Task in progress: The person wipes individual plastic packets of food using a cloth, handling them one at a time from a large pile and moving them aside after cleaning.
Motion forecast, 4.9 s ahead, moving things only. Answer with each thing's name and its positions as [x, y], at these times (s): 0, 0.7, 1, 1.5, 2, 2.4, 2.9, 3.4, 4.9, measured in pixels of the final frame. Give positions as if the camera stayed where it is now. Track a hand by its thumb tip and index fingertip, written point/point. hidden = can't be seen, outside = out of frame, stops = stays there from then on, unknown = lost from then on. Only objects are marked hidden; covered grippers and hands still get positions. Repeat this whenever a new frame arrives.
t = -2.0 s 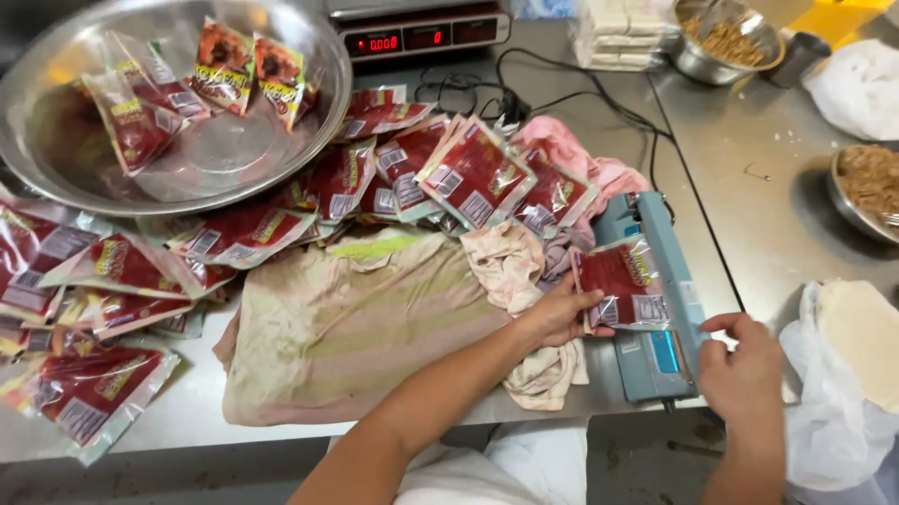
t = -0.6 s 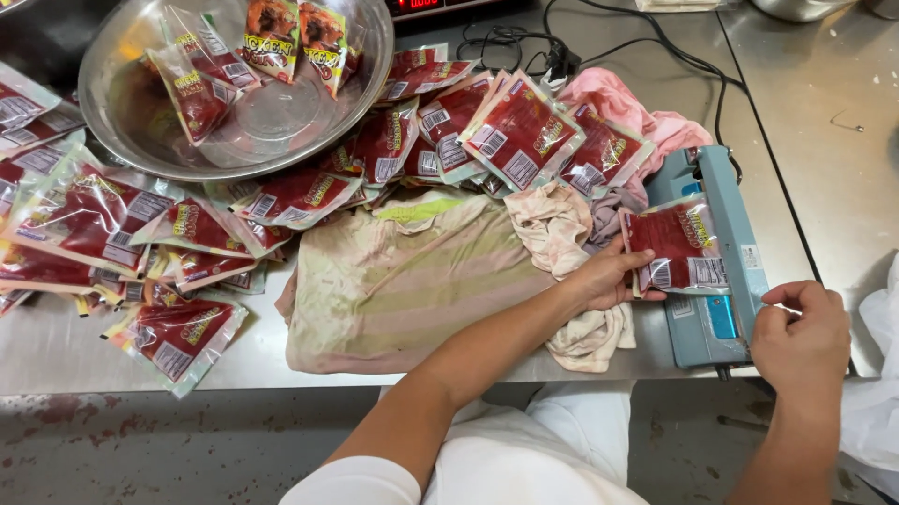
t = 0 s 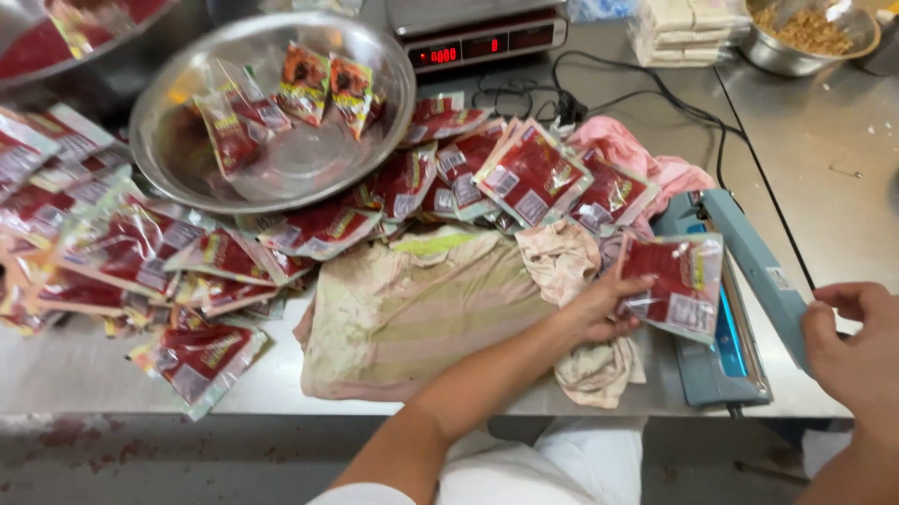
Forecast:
red food packet: [670, 285] [499, 322] [490, 316] [489, 320] [489, 321] [490, 319] hidden hidden hidden
cream wiping cloth: [573, 302] [573, 302] [573, 302] [573, 302] [558, 289] [592, 286] [482, 310] stops
left hand: [656, 283]/[645, 257] [479, 305]/[475, 279] [516, 334]/[523, 304] [515, 339]/[524, 307] [515, 339]/[525, 305] [449, 303]/[440, 289] [430, 322]/[429, 316] [428, 322]/[429, 315] [425, 316]/[428, 318]
right hand: [819, 304]/[823, 296] [598, 342]/[598, 325] [581, 342]/[577, 313] [580, 342]/[577, 319] [576, 315]/[580, 277] [647, 284]/[669, 257] [455, 337]/[438, 311] [455, 339]/[437, 312] [458, 334]/[442, 319]

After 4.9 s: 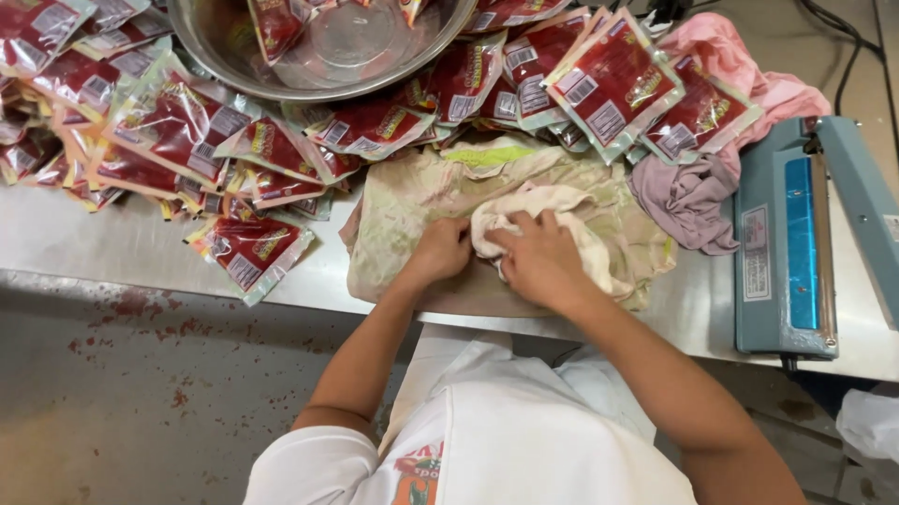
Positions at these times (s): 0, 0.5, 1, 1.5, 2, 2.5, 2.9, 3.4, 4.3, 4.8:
red food packet: hidden [537, 235] [532, 239] [532, 238] [536, 230] [535, 227] [535, 228] [535, 228] [552, 292] [621, 11]
cream wiping cloth: [548, 231] [547, 266] [609, 248] [602, 266] [666, 302] [660, 297] [631, 313] [631, 299] [665, 323] [663, 316]
left hand: [472, 236]/[474, 239] [472, 231]/[474, 235] [476, 236]/[475, 239] [477, 233]/[476, 236] [562, 291]/[556, 267] [541, 283]/[540, 275] [551, 263]/[544, 271] [551, 262]/[546, 270] [551, 233]/[537, 236] [630, 112]/[642, 96]
right hand: [507, 257]/[491, 241] [531, 318]/[503, 297] [569, 270]/[558, 234] [578, 284]/[571, 238] [607, 306]/[619, 278] [624, 291]/[626, 265] [576, 301]/[562, 277] [573, 307]/[561, 295] [678, 296]/[677, 268] [674, 292]/[672, 262]

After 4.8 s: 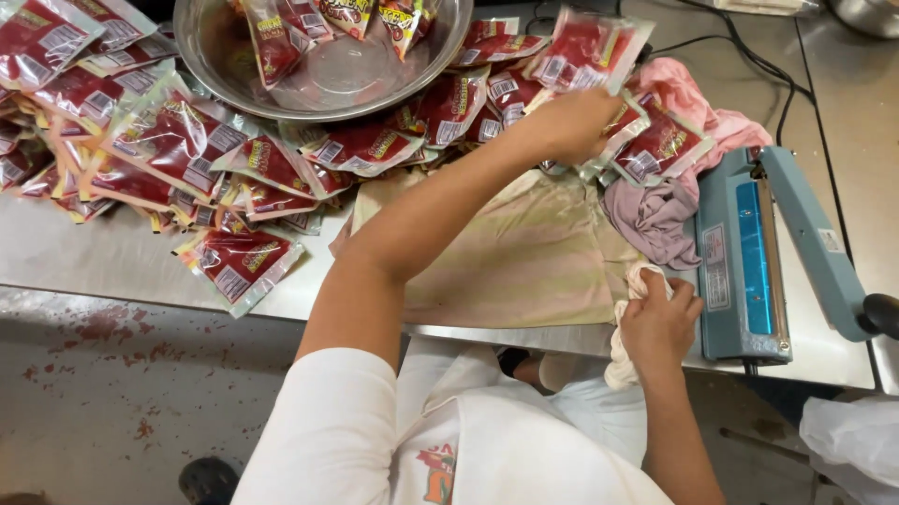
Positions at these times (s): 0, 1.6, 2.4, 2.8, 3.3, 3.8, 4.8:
red food packet: [590, 53] [584, 34] hidden hidden hidden hidden hidden
red food packet: [402, 22] hidden [557, 280] [579, 257] [566, 266] [566, 259] hidden
cream wiping cloth: [635, 320] [629, 262] [620, 308] [620, 308] [620, 308] [618, 313] [529, 265]
right hand: [646, 305]/[643, 277] [645, 271]/[650, 248] [586, 259]/[585, 256] [625, 263]/[625, 264] [620, 273]/[622, 275] [639, 255]/[658, 223] [526, 282]/[531, 234]

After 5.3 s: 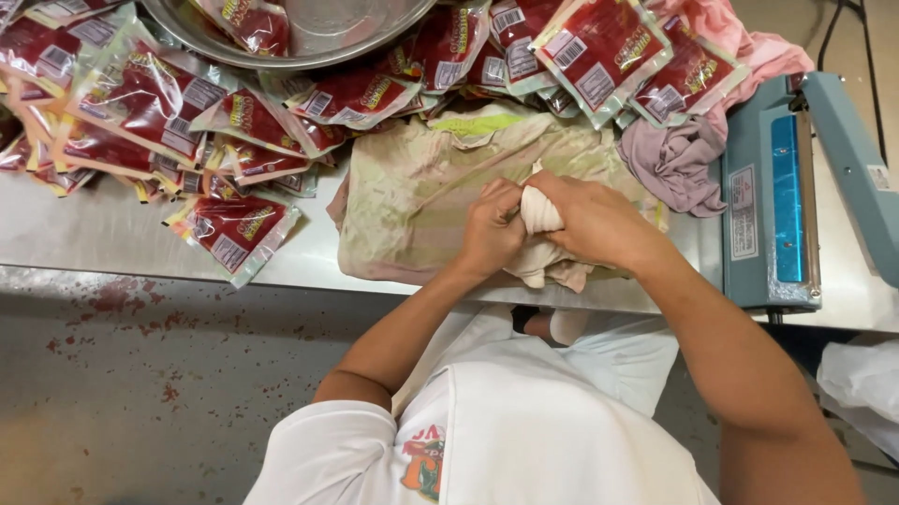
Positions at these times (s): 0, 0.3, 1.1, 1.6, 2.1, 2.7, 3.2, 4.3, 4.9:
red food packet: hidden [535, 218] [555, 221] [568, 224] [597, 223] [638, 220] [761, 319] [761, 189] [752, 181]
cream wiping cloth: [551, 231] [561, 234] [545, 192] [594, 228] [672, 209] [662, 160] stops
blue heat sealer lever arm: [858, 177] [858, 177] [858, 177] [858, 177] [858, 177] [858, 177] [858, 177] hidden [836, 172]
left hand: [531, 204]/[529, 213] [532, 202]/[528, 205] [545, 210]/[538, 220] [563, 208]/[563, 209] [555, 202]/[556, 202] [567, 211]/[559, 149] [707, 296]/[720, 293] [736, 193]/[731, 186] [726, 192]/[725, 182]
right hand: [546, 238]/[529, 185] [585, 234]/[569, 202] [541, 258]/[532, 162] [630, 229]/[620, 210] [673, 237]/[680, 166] [690, 222]/[691, 230] [838, 315]/[830, 325] unknown

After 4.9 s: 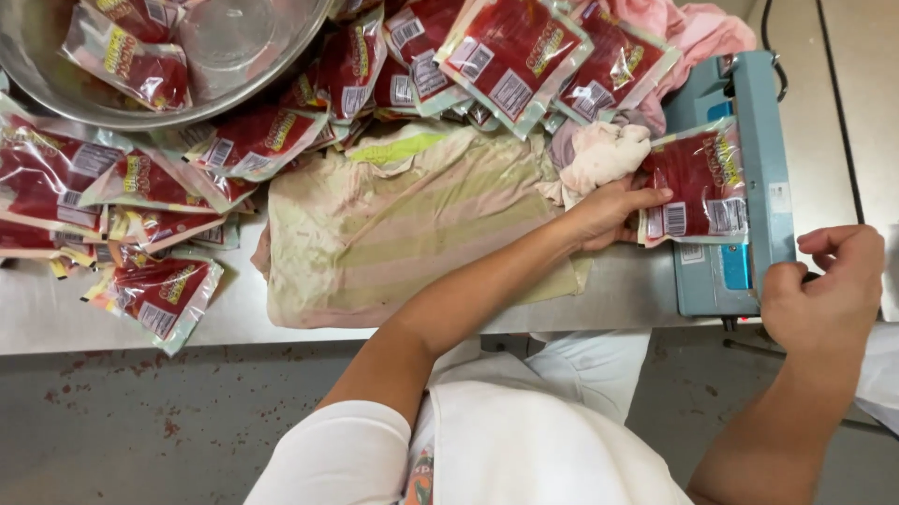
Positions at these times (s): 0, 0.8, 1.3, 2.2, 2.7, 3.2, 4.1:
red food packet: [694, 185] [694, 189] [691, 192] [690, 189] [688, 236] [492, 252] [482, 255]
cream wiping cloth: [601, 160] [601, 160] [601, 160] [601, 160] [601, 160] [598, 168] [518, 210]
blue heat sealer lever arm: [768, 182] [764, 194] [760, 193] [760, 188] [789, 173] [803, 167] [803, 167]
left hand: [669, 199]/[671, 184] [667, 208]/[671, 184] [664, 207]/[669, 181] [661, 204]/[669, 187] [666, 235]/[667, 214] [467, 228]/[440, 161] [437, 247]/[441, 252]
right hand: [802, 276]/[812, 250] [797, 273]/[804, 249] [796, 270]/[799, 246] [796, 277]/[794, 250] [864, 227]/[872, 198] [575, 208]/[571, 169] [486, 225]/[474, 203]

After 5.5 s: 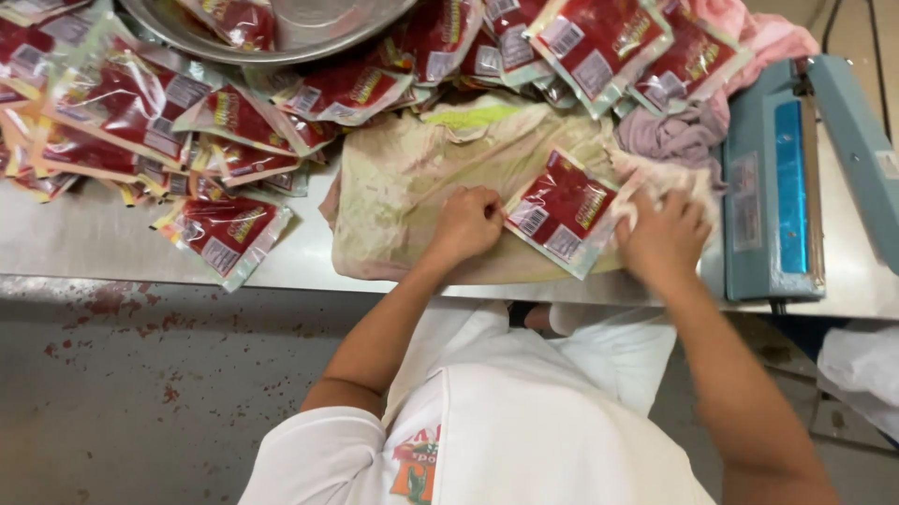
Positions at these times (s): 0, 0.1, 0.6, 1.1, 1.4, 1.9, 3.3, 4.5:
cream wiping cloth: [663, 199] [666, 192] [634, 207] [684, 228] [697, 237] [697, 240] [666, 258] [665, 254]
left hand: [502, 214]/[498, 218] [501, 212]/[498, 218] [507, 204]/[502, 198] [566, 248]/[566, 238] [563, 256]/[564, 244] [575, 251]/[571, 243] [570, 238]/[561, 246] [553, 265]/[556, 269]
right hand: [619, 225]/[632, 205] [624, 212]/[636, 194] [589, 262]/[593, 238] [623, 239]/[629, 200] [645, 250]/[657, 231] [649, 250]/[658, 230] [593, 264]/[586, 259] [598, 291]/[578, 259]

